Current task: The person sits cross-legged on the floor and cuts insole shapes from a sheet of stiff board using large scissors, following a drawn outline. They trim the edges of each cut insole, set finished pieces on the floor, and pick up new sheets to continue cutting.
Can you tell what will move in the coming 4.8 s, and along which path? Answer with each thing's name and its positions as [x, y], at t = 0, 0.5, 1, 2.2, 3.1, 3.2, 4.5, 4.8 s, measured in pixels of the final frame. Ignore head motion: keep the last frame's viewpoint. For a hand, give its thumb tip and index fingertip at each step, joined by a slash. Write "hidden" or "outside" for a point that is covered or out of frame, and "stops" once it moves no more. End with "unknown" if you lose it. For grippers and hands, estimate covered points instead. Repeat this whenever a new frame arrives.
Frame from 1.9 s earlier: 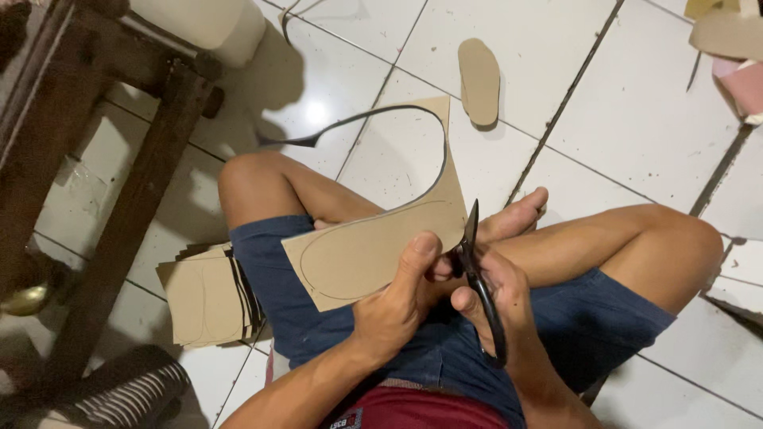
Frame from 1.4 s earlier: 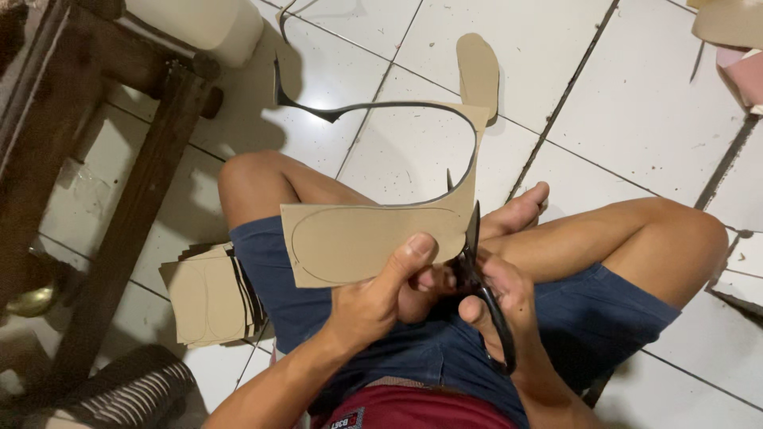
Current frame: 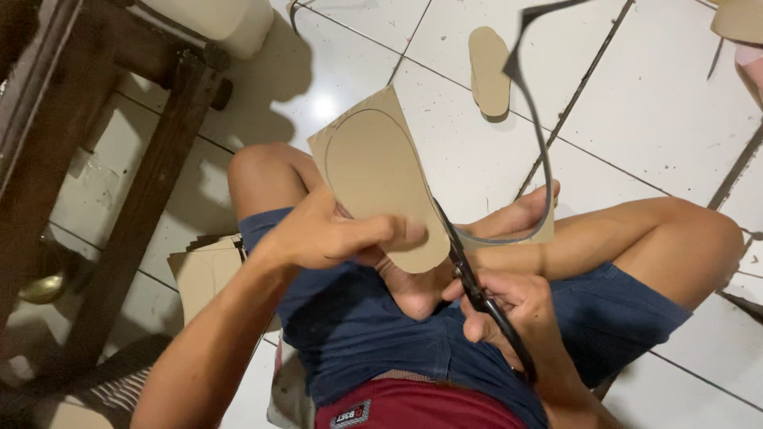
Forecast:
large black scissors: [466, 274] [468, 276] [484, 284] [486, 291] [482, 276] [484, 268] [472, 278] [469, 276]
tan insole board with dark backing: [381, 188] [405, 205] [425, 238] [440, 294] [396, 266] [401, 247] [377, 235] [377, 230]
thin curved board offcut: [536, 125] [582, 162] [614, 187] [504, 175] [433, 170] [431, 158] [455, 168] [459, 166]
left hand: [413, 222]/[411, 228] [420, 212]/[424, 220] [443, 242]/[442, 255] [433, 257]/[442, 273] [406, 196]/[422, 205] [436, 233]/[444, 230] [420, 238]/[431, 243] [417, 246]/[426, 247]
right hand: [465, 330]/[451, 298] [455, 325]/[451, 292] [453, 301]/[452, 279] [466, 298]/[458, 271] [461, 312]/[458, 297] [462, 309]/[458, 288] [467, 319]/[452, 296] [462, 319]/[458, 303]

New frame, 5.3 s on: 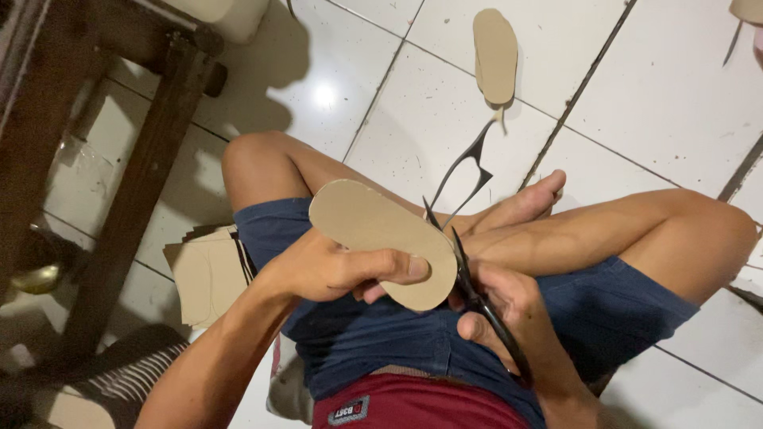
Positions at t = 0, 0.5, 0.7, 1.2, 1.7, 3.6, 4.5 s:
large black scissors: [467, 284] [463, 280] [464, 283] [501, 250] [506, 243] [532, 139] [515, 143]
tan insole board with dark backing: [385, 238] [380, 232] [380, 230] [423, 256] [465, 222] [497, 50] [497, 50]
thin curved board offcut: [472, 167] [484, 173] [473, 174] outside stops
left hand: [415, 261]/[426, 263] [401, 261]/[418, 250] [399, 258]/[403, 263] [441, 260]/[452, 256] [451, 231]/[463, 211] unknown
right hand: [463, 330]/[457, 303] [457, 338]/[465, 313] [453, 337]/[467, 317] [456, 288]/[458, 268] [494, 233]/[459, 232] [507, 125]/[501, 150] [485, 132]/[485, 155]

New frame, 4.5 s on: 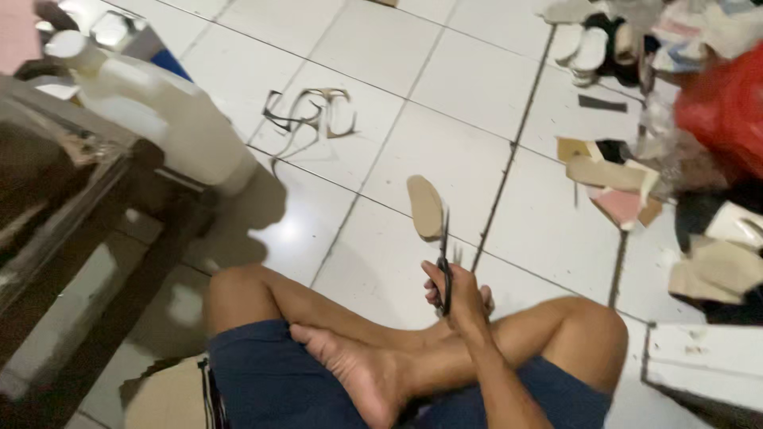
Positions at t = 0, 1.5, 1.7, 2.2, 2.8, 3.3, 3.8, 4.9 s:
large black scissors: [444, 265] [361, 310] [357, 324] [475, 303] [419, 340] [420, 351] [427, 372] [418, 383]
tan insole board with dark backing: hidden [174, 401] [196, 368] [412, 314] [375, 246] [373, 257] [378, 297] [372, 310]
left hand: [474, 343]/[523, 323] [199, 384]/[143, 366] [236, 347]/[175, 318] [377, 300]/[390, 305] [380, 294]/[393, 296] [377, 301]/[390, 307] [373, 321]/[385, 338] [367, 328]/[376, 358]
right hand: [421, 258]/[424, 274] [350, 320]/[355, 334] [346, 345]/[347, 343] [459, 311]/[446, 314] [421, 367]/[398, 331] [407, 383]/[411, 367] [404, 386]/[407, 377] [395, 395]/[396, 382]

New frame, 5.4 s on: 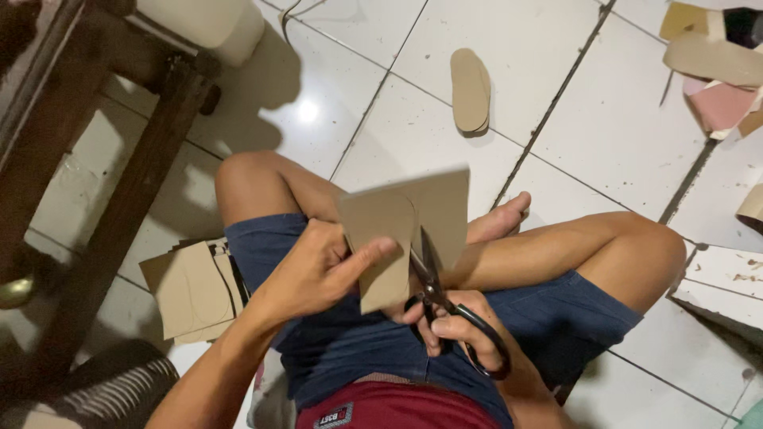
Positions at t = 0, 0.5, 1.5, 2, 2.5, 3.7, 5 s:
large black scissors: [433, 291] [447, 292] [452, 285] [446, 286] [445, 285] [445, 268] [449, 276]
tan insole board with dark backing: [396, 234] [397, 236] [412, 260] [406, 272] [395, 291] [364, 251] [364, 238]
left hand: [387, 242]/[387, 257] [380, 223]/[390, 231] [400, 232]/[414, 246] [403, 237]/[407, 259] [407, 246]/[406, 266] [401, 246]/[404, 232] [397, 242]/[408, 251]
right hand: [433, 320]/[411, 316] [424, 302]/[424, 289] [431, 294]/[423, 277] [432, 298]/[423, 286] [427, 307]/[423, 294] [429, 297]/[422, 274] [442, 306]/[436, 300]

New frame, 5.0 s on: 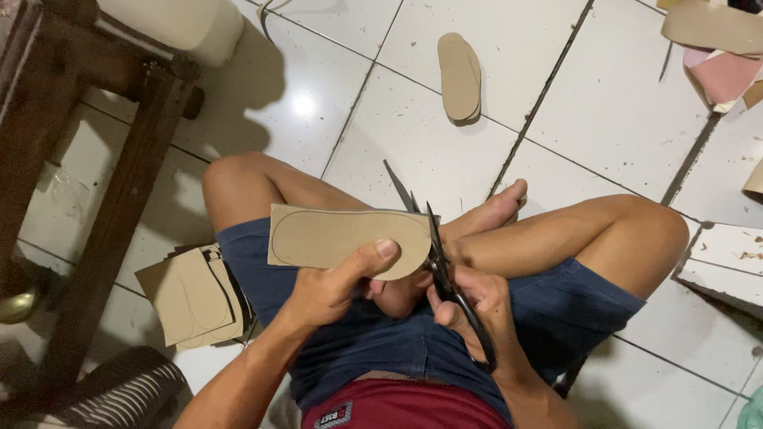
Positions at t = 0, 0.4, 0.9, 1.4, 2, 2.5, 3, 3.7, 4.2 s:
large black scissors: [442, 274] [438, 276] [440, 279] [439, 288] [438, 294] [455, 301] [455, 288] [449, 294] [441, 287]
tan insole board with dark backing: [352, 241] [344, 230] [349, 205] [361, 218] [375, 237] [401, 260] [418, 288] [414, 315] [384, 316]
tan leftover half sheet of board: hidden hidden hidden hidden hidden [446, 217] [449, 250] [455, 250] [402, 227]
left hand: [385, 244]/[398, 251] [383, 240]/[389, 252] [358, 215]/[369, 211] [359, 218]/[370, 231] [376, 232]/[384, 242] [400, 248]/[412, 263] [406, 257]/[423, 254] [412, 276]/[429, 275] [404, 273]/[416, 281]
right hand: [435, 307]/[431, 298] [437, 313]/[425, 294] [433, 322]/[424, 298] [431, 330]/[427, 303] [421, 326]/[431, 314] [425, 311]/[432, 302] [433, 303]/[431, 296] [432, 307]/[421, 286] [427, 317]/[418, 292]

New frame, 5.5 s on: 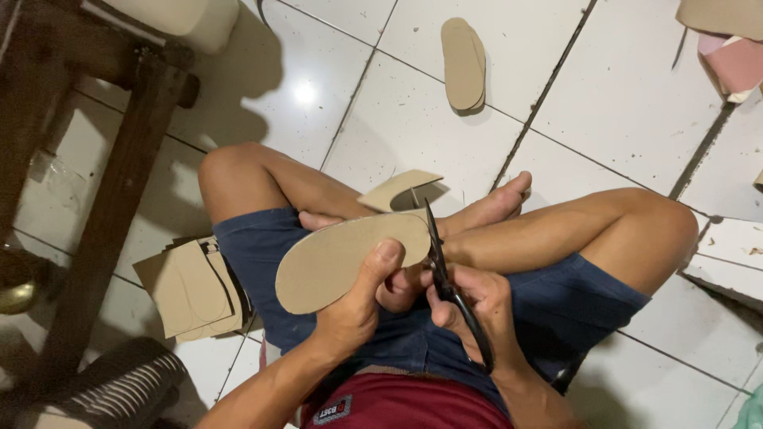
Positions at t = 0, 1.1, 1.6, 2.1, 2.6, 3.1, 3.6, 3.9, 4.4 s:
large black scissors: [440, 274] [436, 281] [435, 288] [454, 277] [494, 266] [471, 258] [465, 254] [467, 252] [460, 263]
tan insole board with dark backing: [352, 257] [345, 239] [340, 225] [344, 227] [428, 246] [410, 222] [415, 218] [412, 220] [408, 220]
tan leftover half sheet of board: [401, 191] [364, 201] stops
left hand: [390, 244]/[401, 249] [388, 250]/[382, 270] [379, 249]/[366, 265] [388, 249]/[397, 250] [402, 242]/[416, 223] [404, 242]/[417, 229] [409, 239]/[422, 212] [406, 241]/[418, 222] [401, 232]/[415, 216]
right hand: [429, 310]/[420, 281] [438, 323]/[412, 277] [429, 331]/[425, 305] [430, 302]/[435, 300] [447, 283]/[448, 271] [450, 280]/[443, 272] [447, 276]/[438, 267] [449, 271]/[439, 269] [440, 277]/[437, 261]

